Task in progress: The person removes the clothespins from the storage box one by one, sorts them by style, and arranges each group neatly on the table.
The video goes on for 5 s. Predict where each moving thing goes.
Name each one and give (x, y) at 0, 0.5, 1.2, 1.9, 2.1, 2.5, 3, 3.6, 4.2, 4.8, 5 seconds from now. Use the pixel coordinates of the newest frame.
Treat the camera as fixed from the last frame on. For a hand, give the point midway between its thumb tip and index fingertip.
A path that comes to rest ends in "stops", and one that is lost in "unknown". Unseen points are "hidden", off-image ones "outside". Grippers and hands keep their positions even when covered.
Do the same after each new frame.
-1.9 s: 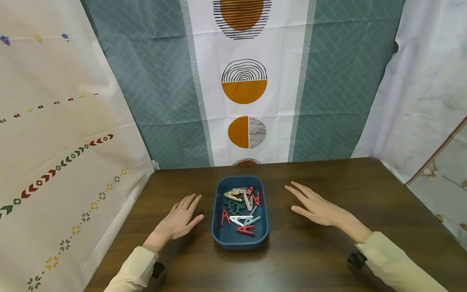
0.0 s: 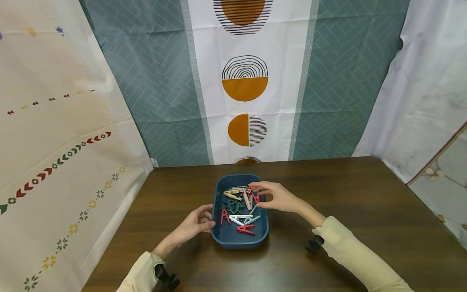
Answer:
dark green round clip: (236, 208) (236, 208) (236, 208) (236, 208) (235, 207) (235, 206) (235, 204) (242, 196) (255, 192) (270, 188) (275, 189)
right hand: (251, 195) (242, 197) (235, 204) (228, 207) (228, 209) (229, 210) (228, 207) (234, 198) (247, 192) (264, 188) (269, 190)

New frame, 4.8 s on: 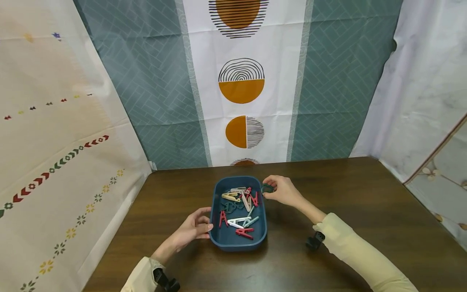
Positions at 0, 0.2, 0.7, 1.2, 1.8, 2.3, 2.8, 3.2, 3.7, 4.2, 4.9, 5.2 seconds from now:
dark green round clip: (268, 189) (272, 190) (281, 194) (287, 195) stops
right hand: (261, 189) (266, 191) (277, 196) (283, 195) (283, 192) (270, 186) (254, 188) (242, 194) (231, 203) (227, 208) (223, 208) (223, 209)

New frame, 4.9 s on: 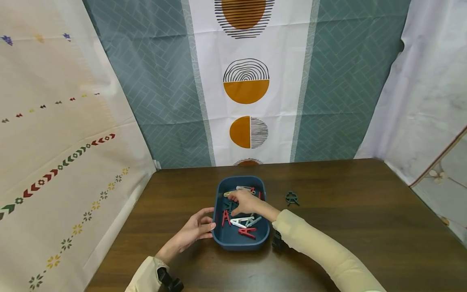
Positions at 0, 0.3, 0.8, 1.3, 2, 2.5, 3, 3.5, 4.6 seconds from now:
dark green round clip: (229, 205) (230, 206) (230, 204) (238, 200) (264, 200) (288, 198) (304, 198) (312, 200) (308, 195)
right hand: (227, 207) (226, 209) (226, 205) (235, 195) (261, 198) (286, 196) (302, 196) (308, 199) (306, 195)

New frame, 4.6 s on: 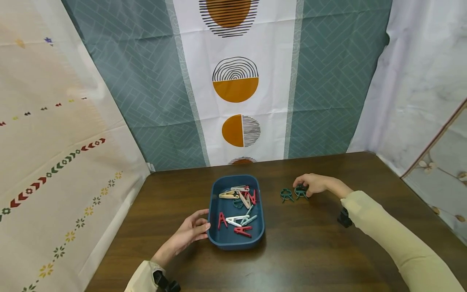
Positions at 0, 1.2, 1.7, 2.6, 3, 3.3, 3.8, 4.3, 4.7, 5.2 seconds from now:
dark green round clip: (239, 204) (239, 204) (239, 204) (239, 204) (239, 204) (239, 204) (239, 204) (233, 205) (228, 207) (230, 210)
right hand: (299, 192) (288, 180) (273, 181) (245, 191) (235, 200) (231, 205) (230, 206) (225, 207) (221, 207) (226, 211)

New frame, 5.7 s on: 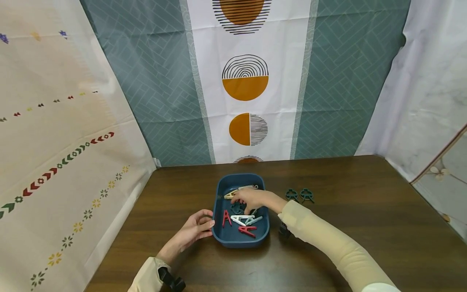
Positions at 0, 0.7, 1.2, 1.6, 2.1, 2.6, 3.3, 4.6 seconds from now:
dark green round clip: (237, 208) (240, 201) (246, 199) (254, 197) (267, 191) (283, 188) (289, 194) (308, 191)
right hand: (236, 210) (236, 204) (243, 202) (251, 200) (264, 192) (280, 192) (287, 197) (306, 192)

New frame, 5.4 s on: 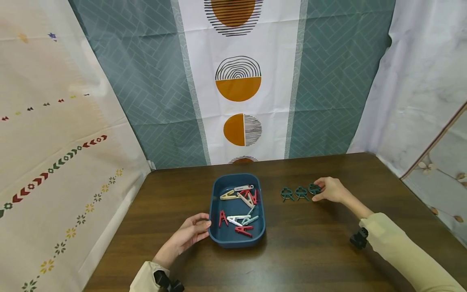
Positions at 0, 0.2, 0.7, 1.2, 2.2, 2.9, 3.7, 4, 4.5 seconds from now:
right hand: (311, 192) (312, 193) (311, 194) (312, 195) (303, 179) (282, 183) (260, 188) (252, 192) (239, 200)

